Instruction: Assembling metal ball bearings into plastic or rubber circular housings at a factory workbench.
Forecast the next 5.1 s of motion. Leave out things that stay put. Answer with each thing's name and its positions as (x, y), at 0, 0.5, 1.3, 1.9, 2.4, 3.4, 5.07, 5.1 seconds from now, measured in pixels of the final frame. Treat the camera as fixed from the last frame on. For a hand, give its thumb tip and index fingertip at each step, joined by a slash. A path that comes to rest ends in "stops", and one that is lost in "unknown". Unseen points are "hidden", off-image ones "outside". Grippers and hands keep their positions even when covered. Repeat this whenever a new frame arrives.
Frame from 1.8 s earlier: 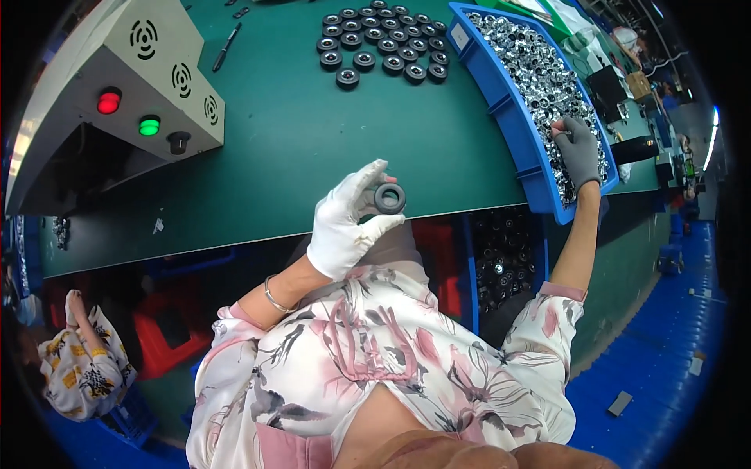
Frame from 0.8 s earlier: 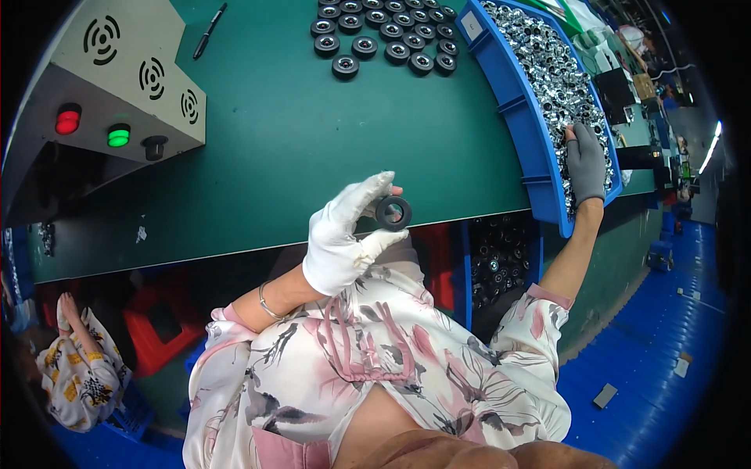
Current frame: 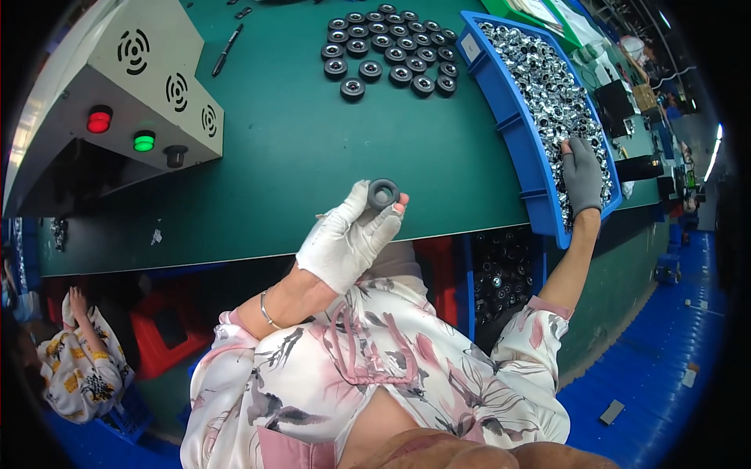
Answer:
black rubber ring housing: (383, 195) (389, 195) (403, 198) (407, 202) (397, 199) (398, 199) (386, 190) (385, 191)
shiny metal bearing: hidden hidden (446, 186) (413, 204) hidden hidden hidden hidden
left hand: (356, 183)/(383, 188) (363, 181)/(391, 190) (380, 182)/(402, 188) (388, 191)/(409, 193) (399, 204)/(411, 195) (404, 213)/(396, 192) (380, 192)/(374, 172) (379, 192)/(372, 172)
right hand: (567, 143)/(568, 145) (567, 144)/(568, 147) (464, 182)/(443, 183) (426, 201)/(428, 197) (414, 204)/(416, 199) (397, 215)/(407, 202) (397, 198)/(389, 176) (398, 197)/(390, 177)

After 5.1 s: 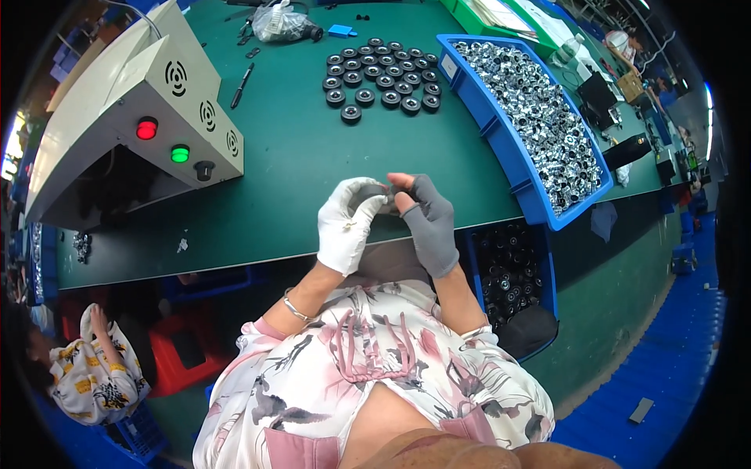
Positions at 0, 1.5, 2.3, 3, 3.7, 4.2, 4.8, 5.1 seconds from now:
black rubber ring housing: (385, 196) (362, 191) (385, 200) (391, 205) (397, 203) stops
shiny metal bearing: hidden hidden (382, 199) (389, 205) (396, 203) stops
left hand: (380, 197)/(373, 181) (353, 197)/(353, 173) (366, 199)/(375, 179) (380, 203)/(385, 189) (391, 204)/(384, 181) (386, 200)/(391, 194) stops
right hand: (397, 200)/(388, 183) (380, 196)/(370, 182) (383, 213)/(382, 185) (389, 220)/(387, 184) (394, 220)/(393, 186) (407, 204)/(403, 196) (404, 209)/(404, 191) (390, 211)/(400, 180)

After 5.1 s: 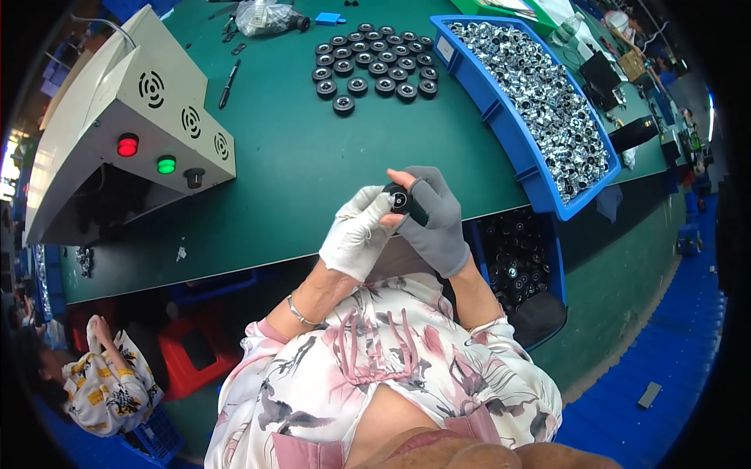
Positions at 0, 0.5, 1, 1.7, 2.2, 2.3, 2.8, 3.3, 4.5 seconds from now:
black rubber ring housing: (398, 198) (400, 200) (397, 204) (406, 201) (403, 201) (403, 201) (400, 199) (382, 184) (375, 100)
shiny metal bearing: (399, 199) (400, 200) (396, 205) (406, 201) (403, 201) (403, 201) (399, 199) (383, 182) (375, 99)
left hand: (380, 194)/(388, 191) (379, 197)/(395, 193) (378, 197)/(398, 193) (411, 215)/(404, 180) (411, 217)/(399, 184) (411, 218)/(398, 186) (414, 214)/(395, 182) (385, 203)/(370, 168) (181, 143)/(173, 127)
right hand: (388, 208)/(396, 174) (384, 218)/(392, 179) (384, 222)/(391, 186) (421, 204)/(411, 188) (421, 202)/(409, 184) (425, 202)/(414, 181) (417, 203)/(406, 183) (384, 193)/(390, 167) (568, 111)/(572, 109)

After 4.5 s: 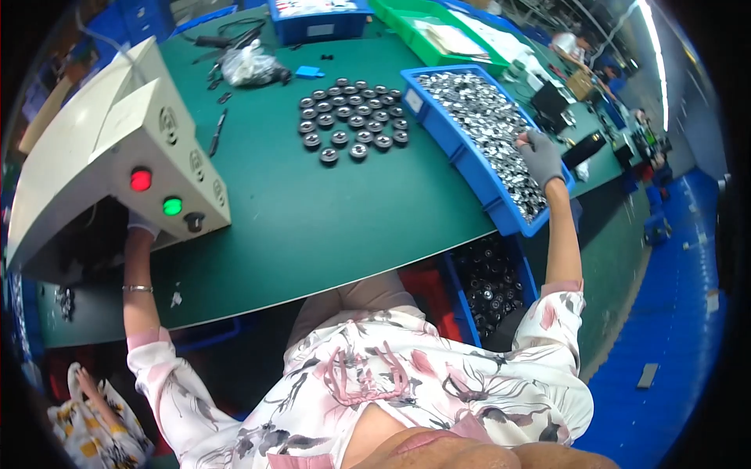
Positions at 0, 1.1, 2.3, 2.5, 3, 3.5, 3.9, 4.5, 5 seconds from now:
black rubber ring housing: hidden (178, 255) (330, 235) (329, 237) (326, 238) (337, 242) stops
shiny metal bearing: hidden hidden (386, 214) (387, 215) (387, 213) (376, 227) (366, 239) (362, 245) (362, 245)
left hand: (166, 187)/(159, 170) (170, 262)/(174, 255) (310, 236)/(334, 228) (309, 237)/(336, 230) (304, 239)/(330, 234) (347, 251)/(327, 227) (355, 254)/(306, 204) stops
right hand: (524, 144)/(527, 141) (518, 155)/(519, 151) (391, 220)/(386, 206) stops

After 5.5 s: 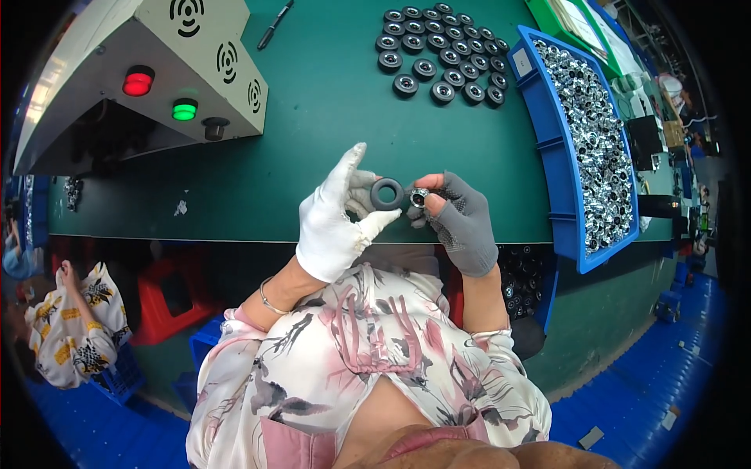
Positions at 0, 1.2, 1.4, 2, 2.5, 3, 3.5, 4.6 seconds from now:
black rubber ring housing: (386, 193) (386, 182) (387, 182) (386, 184) (386, 182) (387, 182) (390, 182) (383, 176)
left hand: (390, 214)/(361, 143) (363, 170)/(395, 172) (362, 171)/(395, 174) (361, 174)/(394, 171) (358, 172)/(394, 173) (359, 171)/(395, 173) (361, 172)/(397, 174) (363, 176)/(394, 167)
right hand: (430, 196)/(420, 185) (421, 187)/(404, 172) (421, 187)/(404, 171) (430, 186)/(416, 174) stops

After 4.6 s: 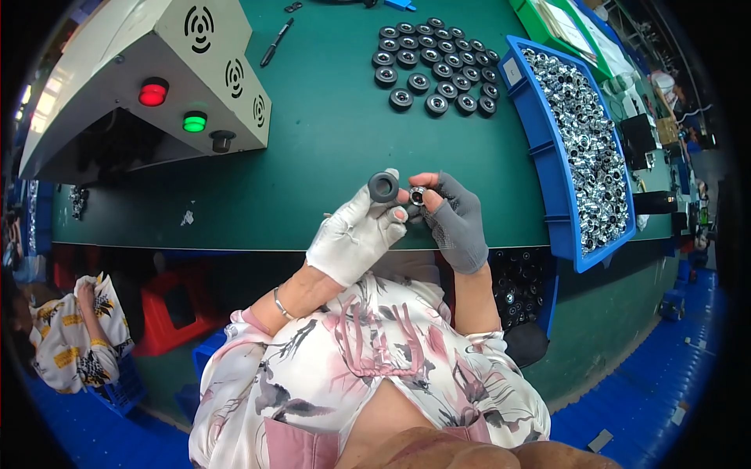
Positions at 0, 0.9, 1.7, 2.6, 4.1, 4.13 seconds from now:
left hand: (364, 187)/(393, 178) (353, 181)/(381, 166) (393, 204)/(379, 168) (393, 210)/(382, 168) (392, 202)/(385, 172) (393, 201)/(386, 172)

